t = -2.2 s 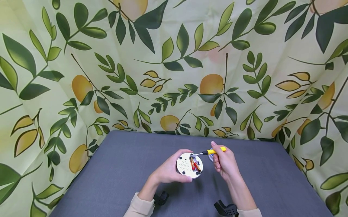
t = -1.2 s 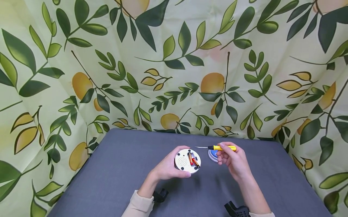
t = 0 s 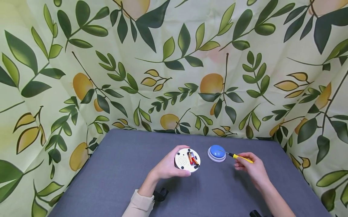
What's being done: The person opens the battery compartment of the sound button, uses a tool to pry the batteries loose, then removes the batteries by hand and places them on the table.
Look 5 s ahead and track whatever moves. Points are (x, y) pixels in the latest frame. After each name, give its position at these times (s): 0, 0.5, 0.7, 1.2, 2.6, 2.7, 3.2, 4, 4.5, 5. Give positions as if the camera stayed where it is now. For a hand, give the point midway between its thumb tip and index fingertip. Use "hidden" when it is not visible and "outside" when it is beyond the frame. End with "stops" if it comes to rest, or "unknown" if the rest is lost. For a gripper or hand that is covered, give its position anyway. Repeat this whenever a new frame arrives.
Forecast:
yellow-handled screwdriver: (238, 157) (251, 159) (255, 160) (259, 163) hidden hidden (258, 170) stops
right hand: (240, 157) (254, 161) (259, 162) (264, 165) (245, 156) (242, 154) (225, 155) (206, 163) (197, 168) (198, 166)

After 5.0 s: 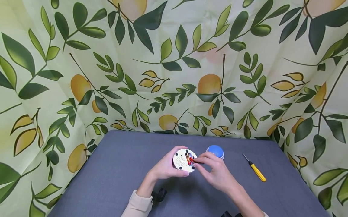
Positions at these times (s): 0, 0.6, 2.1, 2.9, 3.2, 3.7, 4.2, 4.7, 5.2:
white round sound button with open battery compartment: (185, 160) (182, 159) (173, 153) (172, 153) (172, 153) stops
red and black battery: (194, 161) (193, 159) (189, 151) (188, 155) stops
red and black battery: (188, 159) (185, 157) (175, 151) (175, 151) (175, 151) stops
left hand: (189, 162) (186, 160) (177, 154) (176, 154) (175, 154) (176, 154) (177, 154) stops
right hand: (196, 166) (197, 162) (193, 153) (189, 157) (189, 158) (192, 154) (192, 147) (188, 144) (180, 148)

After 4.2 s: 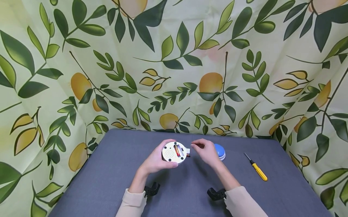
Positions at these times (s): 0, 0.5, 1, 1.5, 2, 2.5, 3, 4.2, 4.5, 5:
red and black battery: (177, 151) (178, 151) (178, 152) (179, 154) (180, 153) (181, 152) (184, 153) (190, 154) (189, 156) (187, 159)
right hand: (193, 146) (189, 143) (181, 147) (180, 150) (183, 150) (186, 151) (191, 154) (194, 156) (193, 157) (191, 160)

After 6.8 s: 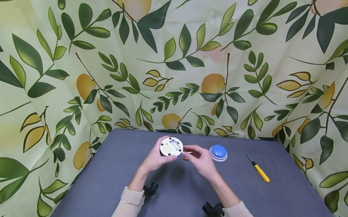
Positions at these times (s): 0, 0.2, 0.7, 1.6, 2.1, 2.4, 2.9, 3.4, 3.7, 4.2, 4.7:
left hand: (174, 148) (173, 147) (168, 149) (163, 152) (164, 154) (164, 154) (161, 151) (170, 145) (181, 146) (201, 144) (211, 146)
right hand: (185, 153) (181, 153) (178, 151) (173, 151) (174, 153) (174, 153) (182, 151) (195, 150) (206, 149) (220, 150) (226, 148)

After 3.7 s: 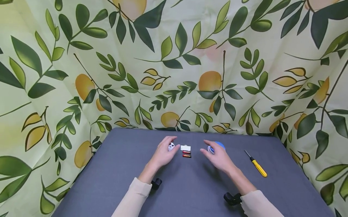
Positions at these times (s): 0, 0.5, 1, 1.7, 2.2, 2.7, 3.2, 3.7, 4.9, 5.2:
blue-topped sound button: (219, 146) (219, 146) (219, 146) (217, 149) (216, 150) (215, 148) (212, 147) (207, 150) (196, 152) (197, 153)
left hand: (180, 143) (199, 141) (209, 143) (215, 149) (215, 151) (214, 148) (210, 147) (203, 152) (193, 155) (195, 156)
right hand: (204, 146) (218, 146) (224, 145) (223, 150) (222, 151) (222, 149) (218, 149) (211, 152) (202, 153) (204, 152)

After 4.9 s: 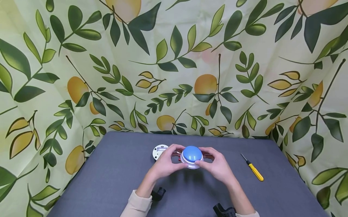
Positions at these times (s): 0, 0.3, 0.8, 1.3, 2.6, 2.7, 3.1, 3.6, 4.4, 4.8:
left hand: (189, 159) (191, 161) (192, 158) (186, 154) (188, 156) (188, 155) (192, 156) (194, 157) (194, 156) (197, 158)

